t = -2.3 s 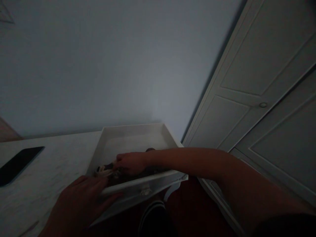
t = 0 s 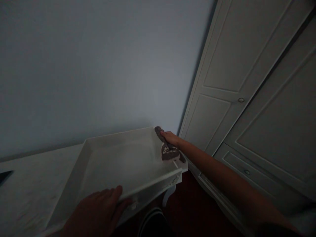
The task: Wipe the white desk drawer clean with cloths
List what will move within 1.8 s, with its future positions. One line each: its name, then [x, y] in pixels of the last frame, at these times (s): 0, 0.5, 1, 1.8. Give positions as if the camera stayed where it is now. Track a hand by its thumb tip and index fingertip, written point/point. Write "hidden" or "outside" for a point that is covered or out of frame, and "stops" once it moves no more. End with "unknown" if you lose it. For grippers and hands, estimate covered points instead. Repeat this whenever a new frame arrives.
gray patterned cloth: [168, 148] [159, 134] [141, 128] [85, 140]
left hand: [126, 200]/[122, 201] [125, 200]/[123, 199] [108, 210]/[107, 198] [100, 212]/[96, 209]
right hand: [159, 131]/[159, 139] [146, 121]/[150, 123] [128, 131]/[135, 131] [63, 152]/[66, 149]

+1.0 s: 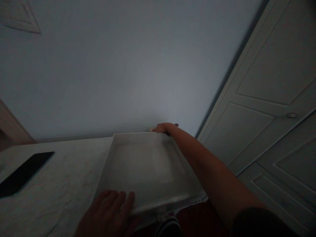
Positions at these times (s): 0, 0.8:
gray patterned cloth: [164, 130] [113, 134]
left hand: [137, 213]/[135, 199] [130, 213]/[126, 209]
right hand: [151, 131]/[157, 132] [96, 143]/[97, 140]

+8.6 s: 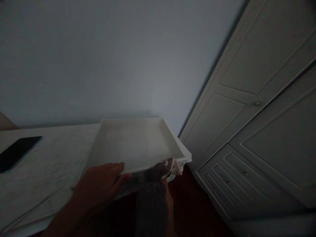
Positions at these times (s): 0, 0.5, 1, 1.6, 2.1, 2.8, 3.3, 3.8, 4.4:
gray patterned cloth: hidden hidden [140, 190] [159, 181] [140, 182] [148, 177] [174, 177] [137, 179] [172, 178]

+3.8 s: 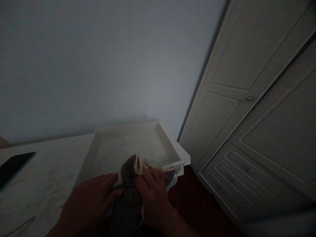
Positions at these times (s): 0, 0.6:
gray patterned cloth: [131, 189] [169, 184]
right hand: [130, 194]/[135, 185] [174, 182]/[172, 177]

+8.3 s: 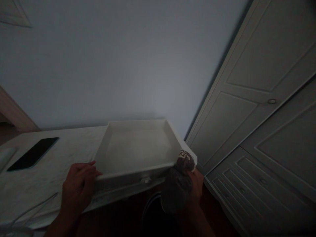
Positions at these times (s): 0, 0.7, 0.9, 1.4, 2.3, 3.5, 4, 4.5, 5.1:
gray patterned cloth: hidden [191, 163] [180, 150] [171, 130] [131, 122] [89, 158] [83, 188] [153, 175] [141, 148]
left hand: [93, 171]/[100, 174] [150, 167]/[143, 170] [153, 170]/[141, 173] [151, 172]/[141, 174] [152, 173]/[143, 173] [151, 171]/[143, 170] [128, 198]/[139, 189] [101, 183]/[104, 176] [123, 179]/[113, 179]

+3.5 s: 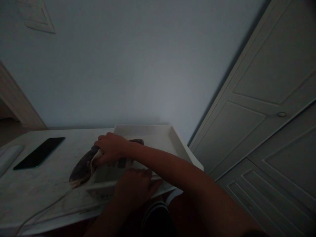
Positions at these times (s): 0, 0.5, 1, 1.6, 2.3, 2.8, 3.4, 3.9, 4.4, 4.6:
gray patterned cloth: [96, 161] [91, 194] [162, 184] [146, 154] [153, 137] [174, 140] [168, 149] [158, 159] [144, 173] [136, 171]
left hand: [159, 180]/[149, 178] [136, 208]/[146, 198] [107, 189]/[111, 182] [129, 186]/[118, 186] [129, 187]/[116, 185] [129, 186]/[117, 184] [130, 185]/[117, 185] [129, 186]/[117, 183] [129, 186]/[121, 176] [128, 186]/[119, 180]
right hand: [92, 164]/[98, 151] [96, 190]/[86, 182] [167, 184]/[155, 174] [142, 156]/[134, 153] [139, 136]/[138, 135] [162, 139]/[158, 135] [159, 143]/[161, 140] unknown

